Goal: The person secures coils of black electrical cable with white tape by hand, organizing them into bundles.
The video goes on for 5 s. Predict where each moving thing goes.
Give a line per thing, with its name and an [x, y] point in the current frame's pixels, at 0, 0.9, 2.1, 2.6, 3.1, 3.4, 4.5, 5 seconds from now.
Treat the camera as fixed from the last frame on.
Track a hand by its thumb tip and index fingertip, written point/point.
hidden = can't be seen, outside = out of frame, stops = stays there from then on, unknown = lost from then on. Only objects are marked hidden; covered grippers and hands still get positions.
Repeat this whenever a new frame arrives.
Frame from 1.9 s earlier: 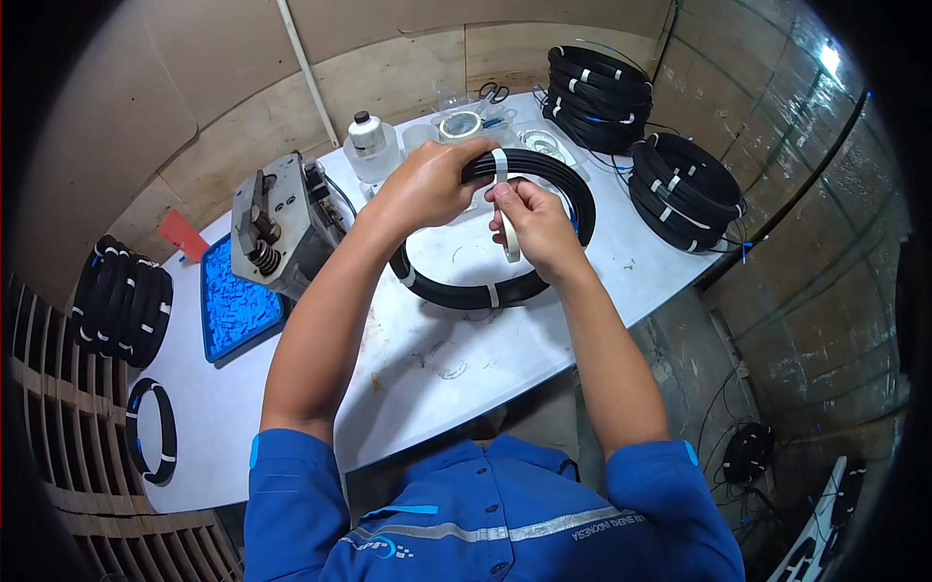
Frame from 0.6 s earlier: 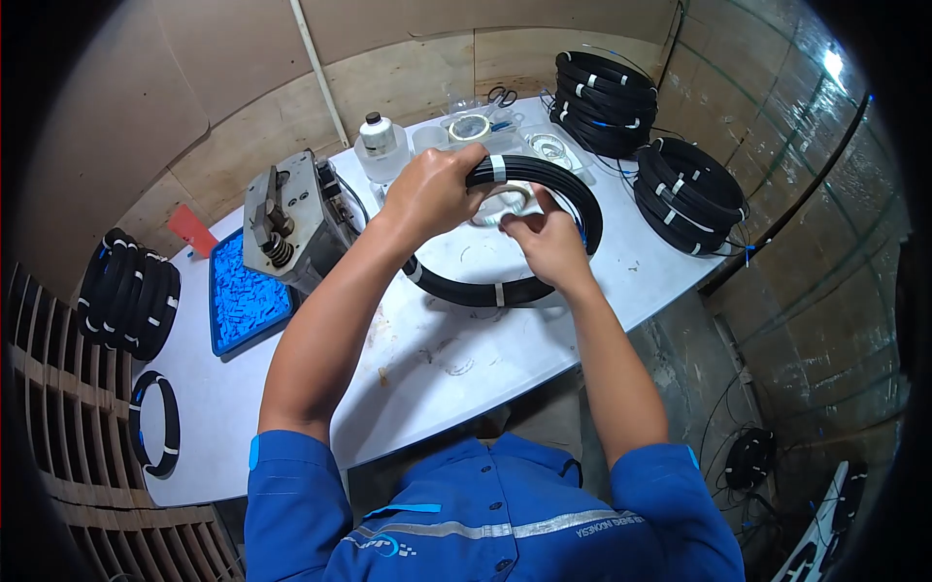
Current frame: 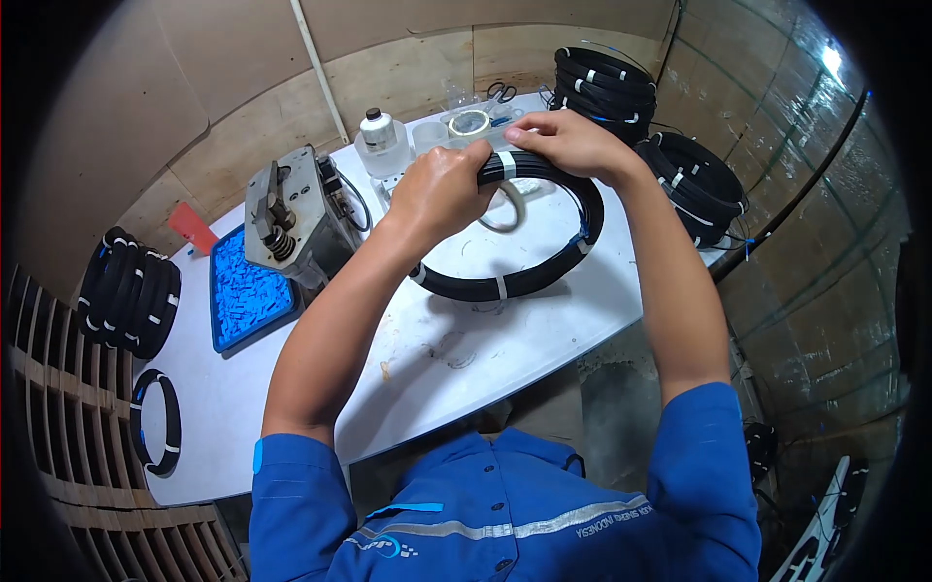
roll of white tape: [501, 207] [485, 205] [499, 157] [496, 107] [515, 140] [536, 212] [539, 217] [530, 238]
right hand: [512, 133]/[515, 136] [483, 130]/[468, 142] [489, 144]/[491, 138] [491, 107]/[503, 102] [525, 196]/[539, 171] [515, 283]/[546, 224] [524, 154]/[511, 173] [526, 175]/[513, 198]

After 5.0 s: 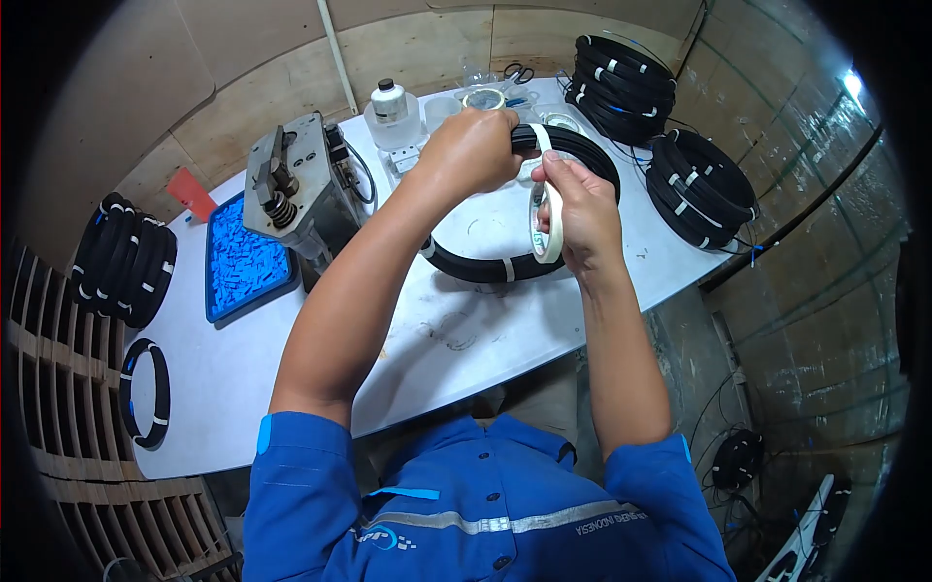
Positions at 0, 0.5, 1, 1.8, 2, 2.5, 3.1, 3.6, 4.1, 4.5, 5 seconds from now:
black cable coil with white tape bands: [518, 204] [519, 205] [517, 204] [513, 202] [516, 202] [521, 204] [515, 199] [537, 193] [535, 184] [530, 198] [513, 201]
roll of white tape: [546, 221] [541, 219] [538, 212] [560, 217] [563, 210] [548, 190] [607, 141] [572, 118] [566, 117] [572, 126] [572, 126]
left hand: [513, 158]/[504, 140] [516, 163]/[506, 145] [510, 159]/[500, 143] [516, 159]/[493, 145] [525, 157]/[498, 141] [530, 162]/[504, 142] [535, 154]/[491, 143] [522, 192]/[487, 168] [487, 171]/[481, 154] [506, 166]/[500, 152] [492, 159]/[475, 149]
right hand: [547, 156]/[531, 178] [538, 157]/[525, 180] [536, 157]/[524, 174] [544, 208]/[553, 196] [542, 205]/[558, 168] [523, 201]/[546, 166] [594, 168]/[644, 100] [567, 132]/[568, 122] [562, 115]/[563, 113] [533, 175]/[532, 156] [563, 192]/[571, 170]

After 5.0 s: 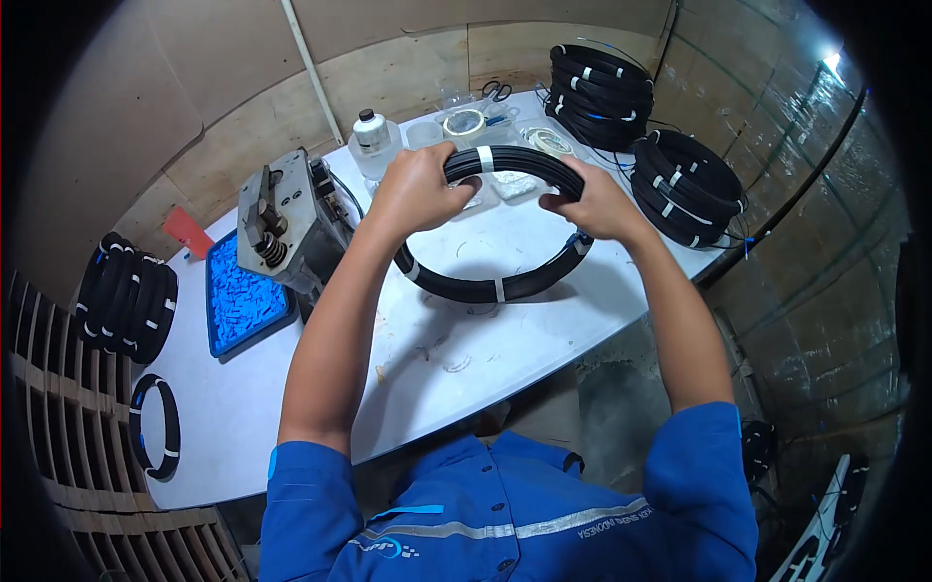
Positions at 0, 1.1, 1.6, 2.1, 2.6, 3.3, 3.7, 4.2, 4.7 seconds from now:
black cable coil with white tape bands: [492, 224] [495, 218] [496, 218] [500, 222] [513, 221] [507, 222] [505, 222] [505, 224] [496, 223]
left hand: [468, 185]/[451, 176] [444, 185]/[433, 181] [447, 183]/[436, 185] [453, 187]/[443, 185] [471, 203]/[454, 180] [550, 284]/[541, 283] [549, 277]/[536, 281] [449, 190]/[419, 158] [438, 189]/[427, 190]
right hand: [542, 210]/[548, 187] [555, 207]/[563, 200] [552, 209]/[569, 209] [551, 190]/[567, 157] [557, 183]/[563, 175] [562, 185]/[569, 179] [563, 190]/[569, 182] [558, 191]/[567, 184] [540, 182]/[548, 178]

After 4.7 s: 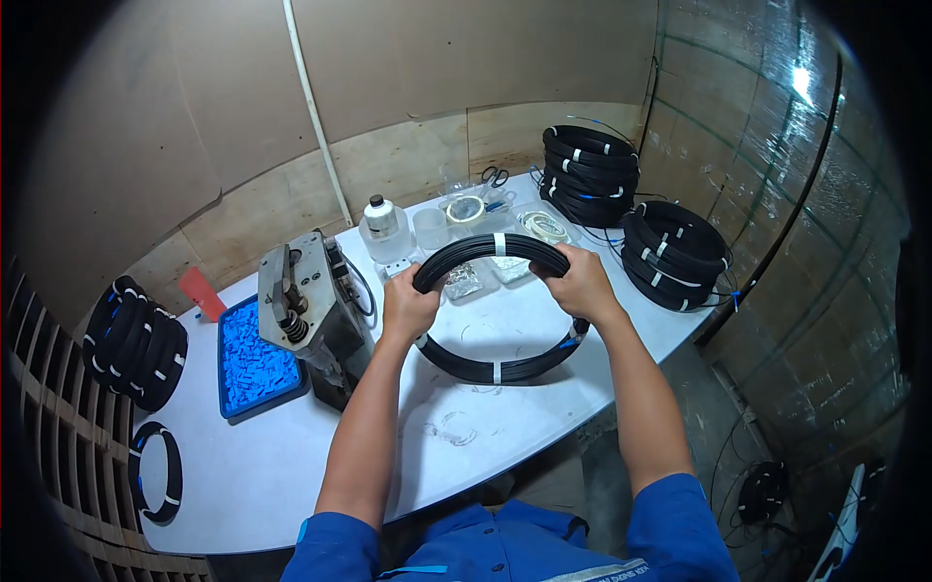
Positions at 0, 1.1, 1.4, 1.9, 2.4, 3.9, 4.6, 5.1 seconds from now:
black cable coil with white tape bands: [498, 308] [498, 308] [499, 309] [482, 286] [489, 297] [486, 297] [499, 294] [506, 285]
left hand: [446, 278]/[436, 279] [444, 276]/[435, 278] [446, 281]/[434, 274] [418, 276]/[413, 289] [436, 271]/[427, 271] [436, 269]/[424, 266] [452, 268]/[442, 262] [448, 303]/[430, 273]
right hand: [537, 270]/[544, 265] [538, 268]/[542, 262] [538, 269]/[542, 261] [543, 288]/[551, 285] [532, 261]/[535, 250] [526, 260]/[540, 235] [518, 255]/[529, 244] [559, 259]/[560, 250]

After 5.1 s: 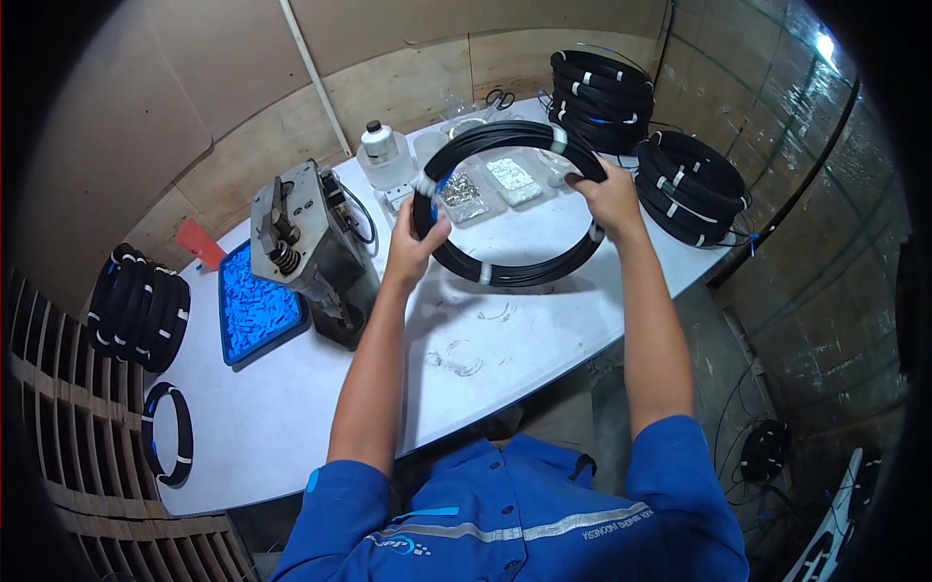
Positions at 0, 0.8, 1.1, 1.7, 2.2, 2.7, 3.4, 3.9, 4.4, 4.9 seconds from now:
black cable coil with white tape bands: [511, 204] [492, 218] [484, 220] [487, 220] [490, 218] [490, 219] [489, 254] stops
left hand: [448, 223]/[430, 193] [448, 187]/[432, 188] [440, 183]/[428, 184] [446, 180]/[430, 180] [440, 172]/[426, 174] [438, 174]/[424, 174] [429, 254]/[429, 252] stops
right hand: [569, 177]/[570, 168] [528, 175]/[531, 144] [527, 180]/[534, 166] [531, 179]/[541, 174] [529, 172]/[537, 165] [526, 174]/[536, 168] [577, 215]/[553, 232] [573, 220]/[554, 231] [583, 219]/[557, 221] [586, 223]/[562, 216]

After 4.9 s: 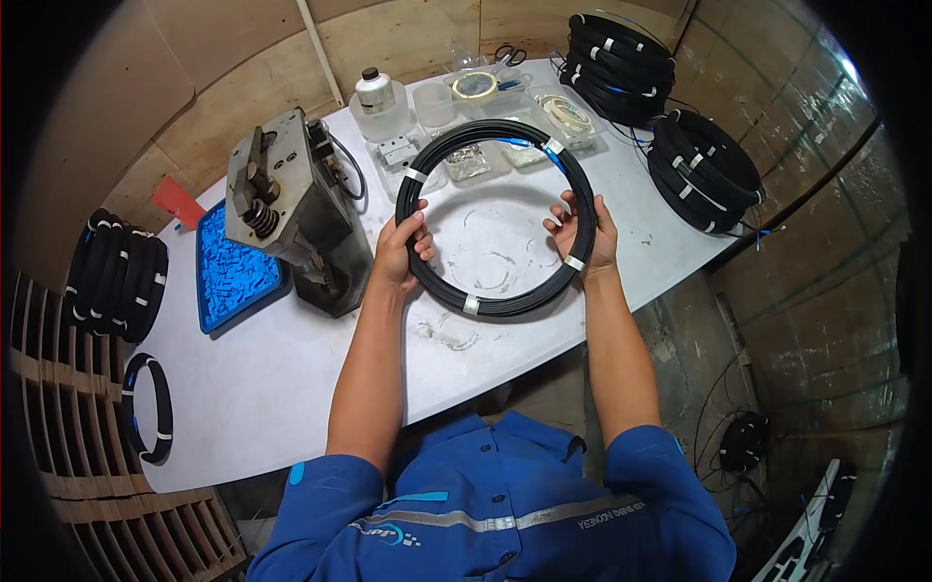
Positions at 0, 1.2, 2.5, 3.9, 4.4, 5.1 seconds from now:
black cable coil with white tape bands: [495, 218] [476, 181] [492, 208] stops
left hand: [420, 214]/[425, 206] [389, 154]/[458, 136] [417, 209]/[421, 211] [421, 215]/[424, 207] stops
right hand: [602, 195]/[576, 185] [510, 271]/[523, 255] [573, 206]/[564, 194] [568, 207]/[561, 195] [567, 212]/[561, 196] [565, 212]/[557, 205]

